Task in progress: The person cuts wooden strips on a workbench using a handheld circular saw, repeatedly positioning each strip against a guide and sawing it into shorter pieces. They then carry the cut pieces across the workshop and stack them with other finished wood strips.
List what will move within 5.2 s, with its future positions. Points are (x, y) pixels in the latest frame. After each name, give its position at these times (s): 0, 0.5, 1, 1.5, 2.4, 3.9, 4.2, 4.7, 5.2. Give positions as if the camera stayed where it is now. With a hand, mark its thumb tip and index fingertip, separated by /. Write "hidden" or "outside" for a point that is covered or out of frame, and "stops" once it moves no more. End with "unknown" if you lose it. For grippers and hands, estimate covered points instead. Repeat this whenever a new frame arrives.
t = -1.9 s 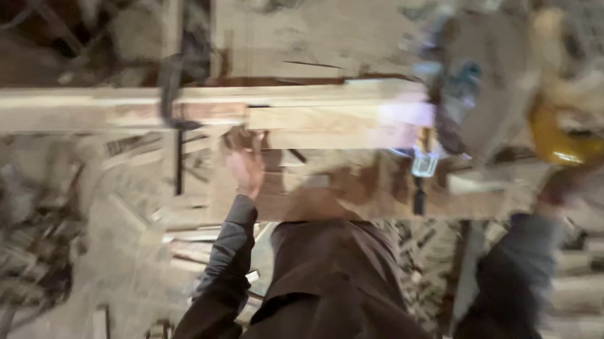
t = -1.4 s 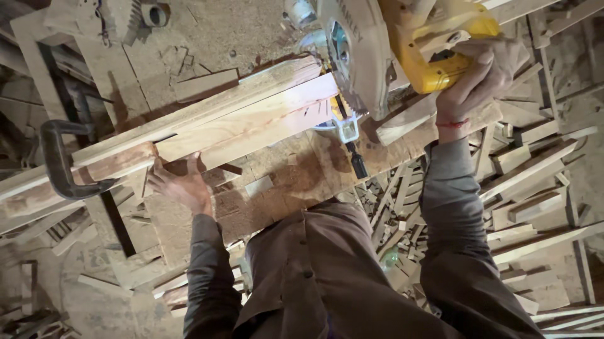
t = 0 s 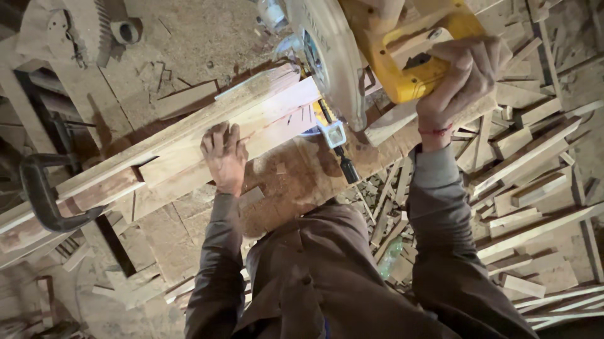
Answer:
yellow and grey miter saw: (363, 47) (362, 45) (362, 44) (361, 45) (360, 44) (360, 12) stops
right hand: (456, 54)/(431, 53) (469, 47)/(434, 51) (469, 50)/(432, 50) (466, 54)/(433, 51) (463, 62)/(430, 54) (395, 137)/(392, 148) (411, 130)/(406, 149) (410, 134)/(406, 151) (406, 136)/(400, 154)

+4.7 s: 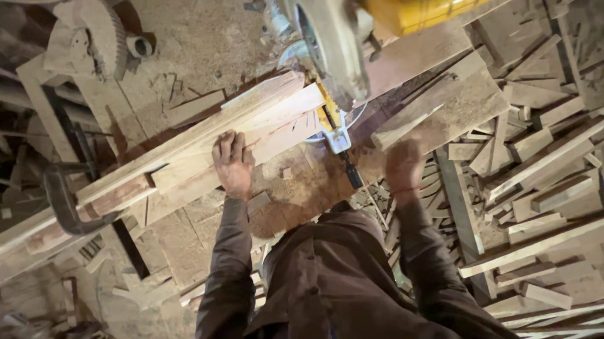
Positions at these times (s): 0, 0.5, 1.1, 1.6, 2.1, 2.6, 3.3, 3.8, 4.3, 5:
pale wooden strip: (238, 137) (237, 138) (238, 138) (238, 138) (246, 127) (238, 134) stops
yellow and grey miter saw: (363, 23) (363, 23) (363, 23) (363, 23) (363, 23) outside (365, 26) (358, 42) (380, 19) (380, 19)
left hand: (247, 149)/(242, 134) (248, 148)/(241, 133) (247, 149)/(242, 134) (249, 149)/(243, 132) (255, 136)/(246, 120) (267, 136)/(254, 122) (260, 138)/(254, 126) stops
right hand: (420, 137)/(416, 154) (415, 139)/(410, 158) (410, 142)/(400, 159) (342, 169)/(354, 166) (352, 163)/(357, 160) outside (464, 37)/(435, 41) (453, 48)/(424, 42) (435, 68)/(440, 58) (359, 89)/(350, 79)

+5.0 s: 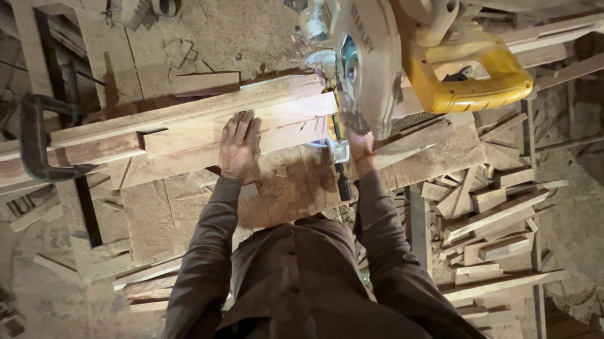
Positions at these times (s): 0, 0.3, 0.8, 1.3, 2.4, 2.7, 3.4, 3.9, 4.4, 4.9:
pale wooden strip: (240, 124) (240, 125) (241, 127) (240, 126) (241, 124) (240, 122) (240, 120) (262, 140) (237, 258) outside
yellow and grey miter saw: (402, 55) (402, 55) (400, 68) (408, 56) (389, 79) (393, 67) outside outside hidden hidden
left hand: (258, 134)/(256, 119) (257, 133)/(257, 121) (258, 135)/(258, 121) (256, 138)/(258, 121) (257, 138)/(259, 121) (258, 138)/(259, 119) (256, 133)/(257, 119) (260, 149)/(263, 153) (227, 276)/(235, 272) outside
right hand: (364, 111)/(356, 100) (462, 121)/(498, 90) (461, 97)/(439, 102) (470, 67)/(470, 70) (435, 119)/(420, 128) (440, 99)/(437, 100) (331, 108)/(331, 106) (352, 162)/(349, 155) (292, 207)/(284, 200) outside

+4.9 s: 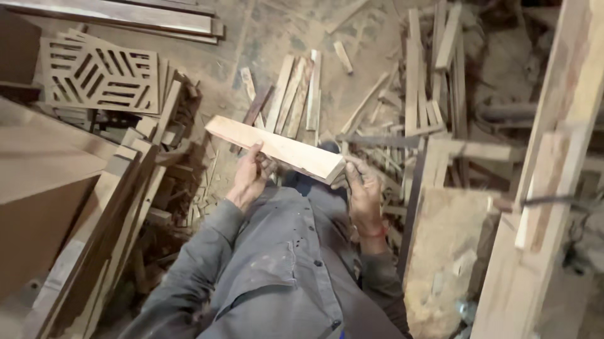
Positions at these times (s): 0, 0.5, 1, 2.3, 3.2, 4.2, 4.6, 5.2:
pale wooden strip: (276, 148) (194, 22) outside outside outside outside outside outside
left hand: (260, 141)/(264, 146) (207, 22)/(208, 22) outside outside outside outside outside outside
right hand: (350, 164)/(339, 157) (302, 10)/(293, 5) outside outside outside outside outside outside

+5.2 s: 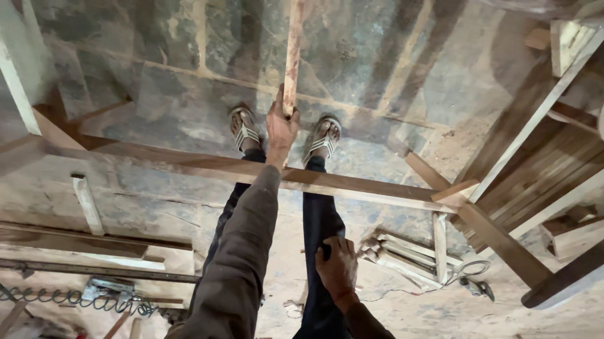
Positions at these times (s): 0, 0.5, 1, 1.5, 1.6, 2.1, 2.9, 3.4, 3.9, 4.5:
pale wooden strip: (292, 71) (287, 82) (283, 96) (280, 87) (280, 85) (277, 83) (263, 101) stops
left hand: (297, 106)/(281, 74) (292, 109)/(277, 83) (288, 111)/(275, 86) (286, 109)/(273, 83) (286, 109)/(272, 83) (283, 111)/(267, 86) (271, 108)/(258, 87) (271, 107)/(258, 86) (272, 110)/(260, 88) (273, 111)/(254, 88)
right hand: (320, 247)/(325, 241) (319, 250)/(324, 245) (316, 252)/(321, 248) (313, 250)/(318, 248) (312, 250)/(317, 248) stops

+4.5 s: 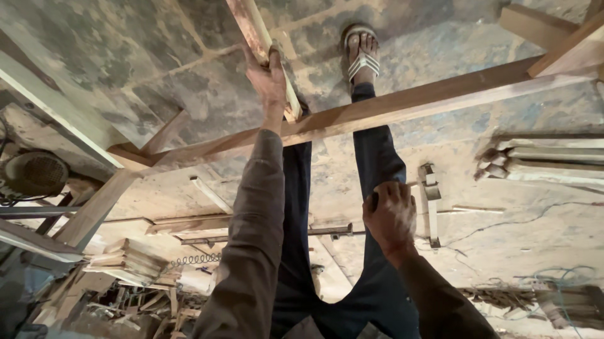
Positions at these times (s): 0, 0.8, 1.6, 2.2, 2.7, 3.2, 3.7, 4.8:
pale wooden strip: (258, 40) (262, 35) (266, 31) (262, 45) (258, 44) (264, 52) (262, 43) (257, 40)
left hand: (273, 51)/(243, 36) (280, 49)/(247, 37) (264, 32)/(283, 39) (252, 32)/(280, 45) (247, 27)/(271, 44) (251, 33)/(275, 48) (257, 29)/(260, 39) (270, 47)/(243, 32)

